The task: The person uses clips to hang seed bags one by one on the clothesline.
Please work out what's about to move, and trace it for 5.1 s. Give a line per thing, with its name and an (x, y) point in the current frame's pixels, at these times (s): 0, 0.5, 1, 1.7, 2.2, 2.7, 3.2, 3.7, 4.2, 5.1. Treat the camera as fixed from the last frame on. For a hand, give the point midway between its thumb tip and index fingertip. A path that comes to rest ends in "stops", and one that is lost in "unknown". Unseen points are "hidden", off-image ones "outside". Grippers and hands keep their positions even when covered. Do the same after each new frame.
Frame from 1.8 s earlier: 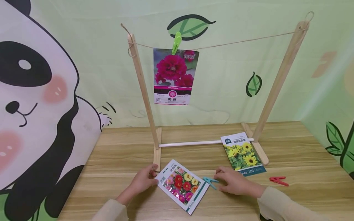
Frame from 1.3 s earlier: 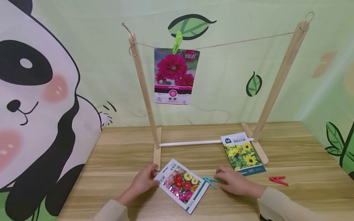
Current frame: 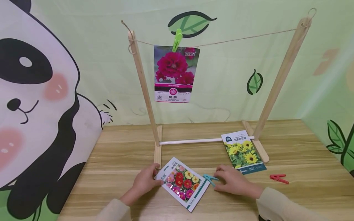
blue clothespin: (211, 179) (211, 179) (211, 179) (211, 178) (210, 177) (210, 175) (211, 173) (212, 171) (213, 170) (214, 166)
right hand: (208, 177) (208, 176) (209, 176) (209, 175) (209, 172) (209, 170) (209, 168) (209, 166) (210, 165) (209, 161)

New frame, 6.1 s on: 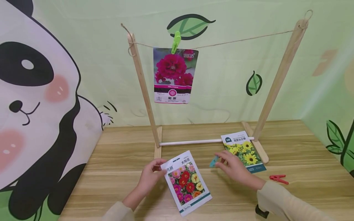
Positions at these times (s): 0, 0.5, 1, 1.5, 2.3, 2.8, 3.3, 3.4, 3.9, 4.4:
white seed packet with multicolored flowers: (186, 182) (186, 181) (185, 179) (185, 176) (185, 174) (184, 172) (184, 168) (184, 167) (185, 163) (187, 160)
blue clothespin: (214, 162) (214, 159) (213, 155) (214, 152) (215, 147) (214, 144) (216, 140) (216, 139) (216, 135) (217, 132)
left hand: (165, 162) (167, 160) (166, 158) (167, 155) (166, 153) (166, 150) (167, 146) (167, 146) (169, 141) (171, 138)
right hand: (209, 155) (210, 151) (209, 149) (208, 146) (209, 142) (209, 139) (211, 135) (211, 135) (212, 131) (212, 129)

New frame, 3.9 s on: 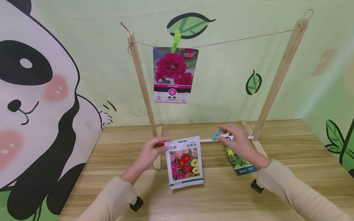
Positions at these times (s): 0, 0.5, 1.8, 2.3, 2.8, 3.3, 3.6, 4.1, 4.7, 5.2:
white seed packet with multicolored flowers: (185, 162) (186, 159) (188, 151) (191, 149) (193, 145) (196, 142) (198, 140) (200, 135) (200, 129) (200, 128)
blue clothespin: (216, 134) (217, 132) (217, 121) (215, 117) (217, 111) (220, 107) (221, 105) (225, 102) (227, 98) (226, 96)
left hand: (169, 141) (171, 137) (174, 130) (176, 128) (178, 125) (180, 121) (182, 119) (184, 115) (184, 110) (185, 109)
right hand: (212, 131) (212, 129) (212, 118) (211, 114) (213, 109) (216, 105) (217, 104) (221, 100) (223, 96) (222, 94)

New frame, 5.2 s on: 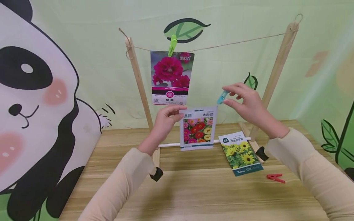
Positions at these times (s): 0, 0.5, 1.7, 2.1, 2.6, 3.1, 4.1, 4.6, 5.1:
white seed packet with multicolored flowers: (197, 129) (199, 126) (201, 119) (200, 116) (199, 112) (198, 109) (203, 104) (205, 101) (207, 99)
blue clothespin: (222, 97) (222, 93) (224, 86) (224, 83) (224, 79) (225, 77) (227, 71) (229, 67) (229, 64)
left hand: (182, 111) (183, 107) (183, 100) (182, 97) (181, 93) (181, 90) (186, 86) (188, 84) (190, 81)
right hand: (218, 96) (218, 93) (219, 85) (220, 82) (219, 79) (220, 76) (222, 71) (224, 67) (225, 63)

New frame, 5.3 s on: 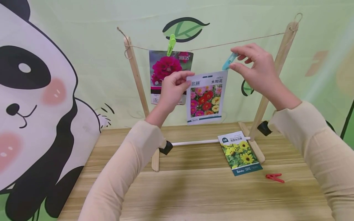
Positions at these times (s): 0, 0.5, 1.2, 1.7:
blue clothespin: (229, 61) (229, 58) (230, 54) (229, 51)
right hand: (224, 61) (224, 58) (224, 55) (223, 52)

